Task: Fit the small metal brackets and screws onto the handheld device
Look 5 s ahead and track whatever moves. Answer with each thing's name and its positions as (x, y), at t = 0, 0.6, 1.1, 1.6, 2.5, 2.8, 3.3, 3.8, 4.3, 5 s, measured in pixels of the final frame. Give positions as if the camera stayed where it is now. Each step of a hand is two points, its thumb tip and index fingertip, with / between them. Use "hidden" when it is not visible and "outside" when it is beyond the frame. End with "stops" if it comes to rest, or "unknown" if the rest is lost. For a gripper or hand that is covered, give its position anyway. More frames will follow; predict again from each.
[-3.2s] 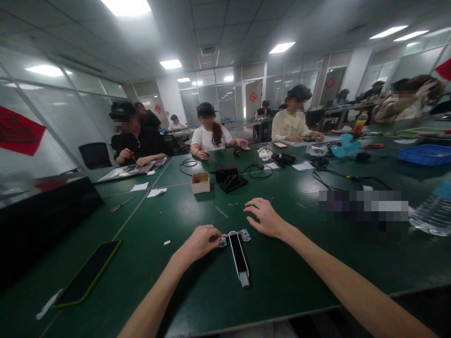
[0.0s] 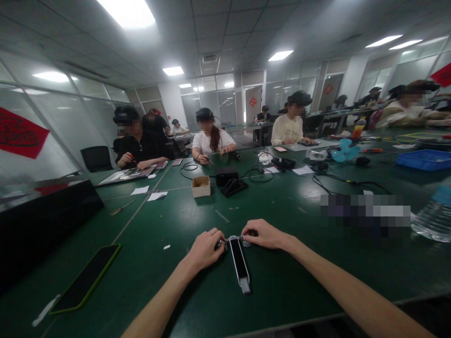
right hand: (244, 238)/(243, 238) (244, 237)/(242, 239) (243, 236)/(243, 236) (244, 238)/(244, 238) (244, 240)/(244, 239) (246, 238)/(244, 236) (249, 233)/(245, 235) (263, 226)/(263, 226) (262, 232)/(259, 232) (251, 232)/(248, 231)

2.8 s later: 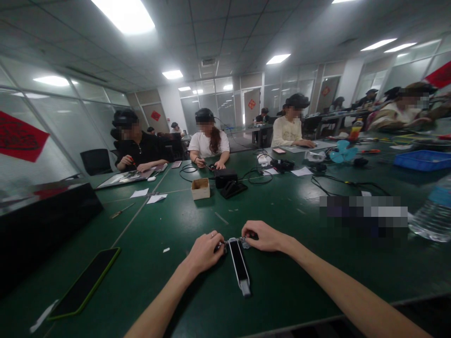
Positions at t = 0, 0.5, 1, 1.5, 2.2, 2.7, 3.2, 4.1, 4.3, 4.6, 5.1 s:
right hand: (246, 240)/(244, 238) (248, 235)/(244, 237) (263, 228)/(262, 228) (261, 235)/(259, 234) (250, 234)/(247, 234) (233, 246)/(233, 245) (241, 234)/(238, 235) (244, 239)/(240, 238) stops

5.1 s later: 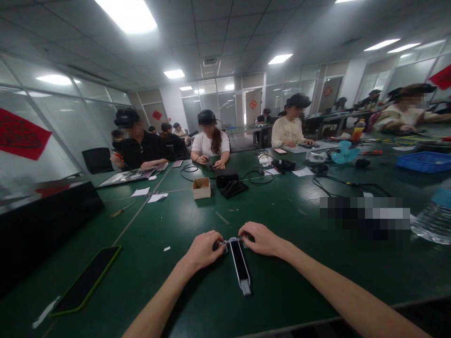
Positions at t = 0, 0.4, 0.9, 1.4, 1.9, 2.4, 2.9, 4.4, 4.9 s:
left hand: (224, 246)/(223, 245) (220, 242)/(222, 244) (219, 242)/(222, 244) (219, 242)/(222, 244) (219, 241)/(221, 243) (219, 242)/(222, 245) (216, 237)/(219, 238) stops
right hand: (244, 239)/(240, 238) (244, 239)/(240, 238) (244, 237)/(239, 236) (244, 236)/(240, 237) (245, 235)/(240, 236) (245, 235)/(240, 236) (231, 268)/(233, 265) unknown

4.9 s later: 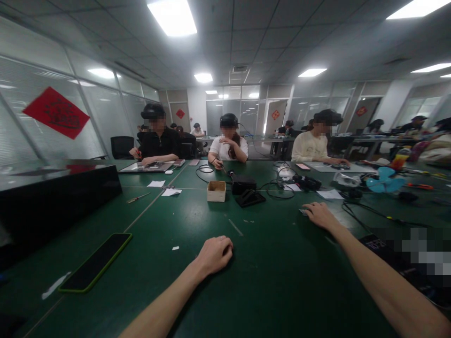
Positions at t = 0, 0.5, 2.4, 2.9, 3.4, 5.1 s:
white handheld device with black panel: hidden (316, 217) (326, 224) (325, 223) (325, 223) (327, 220)

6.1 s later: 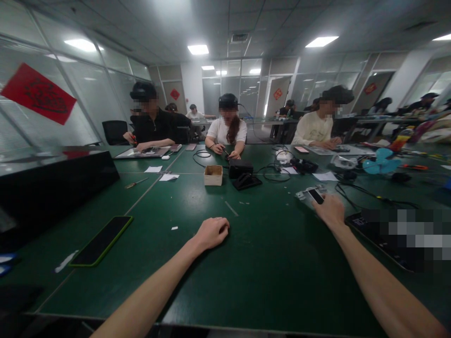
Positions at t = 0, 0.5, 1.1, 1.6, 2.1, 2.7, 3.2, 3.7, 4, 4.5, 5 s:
white handheld device with black panel: (320, 200) (317, 201) (322, 199) (317, 200) (253, 236) (243, 246) stops
small metal bracket: (321, 191) (317, 193) hidden hidden (308, 197) stops
right hand: (314, 200)/(320, 197) (312, 202)/(318, 199) (322, 199)/(322, 206) (316, 198)/(314, 201) (247, 235)/(249, 230) (264, 211)/(266, 204) (323, 200)/(342, 196) (339, 201)/(365, 202) (335, 200)/(358, 200) (338, 202)/(363, 205) (305, 201)/(321, 195)

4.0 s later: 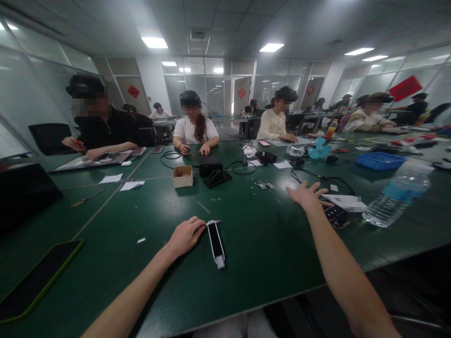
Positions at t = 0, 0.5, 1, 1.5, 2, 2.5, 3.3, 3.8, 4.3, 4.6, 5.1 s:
small metal bracket: (271, 186) (271, 186) (271, 186) (271, 186) (271, 186) (271, 186) (271, 186) (271, 186) (271, 186) (239, 216) (242, 215)
right hand: (288, 185)/(305, 182) (291, 186)/(308, 185) (267, 189)/(279, 182) (256, 184)/(272, 178) (244, 183)/(247, 178) (233, 208)/(230, 199) (287, 189)/(304, 186) (290, 188)/(308, 186) (239, 211)/(233, 206) (239, 210)/(234, 209) (241, 209)/(239, 208)

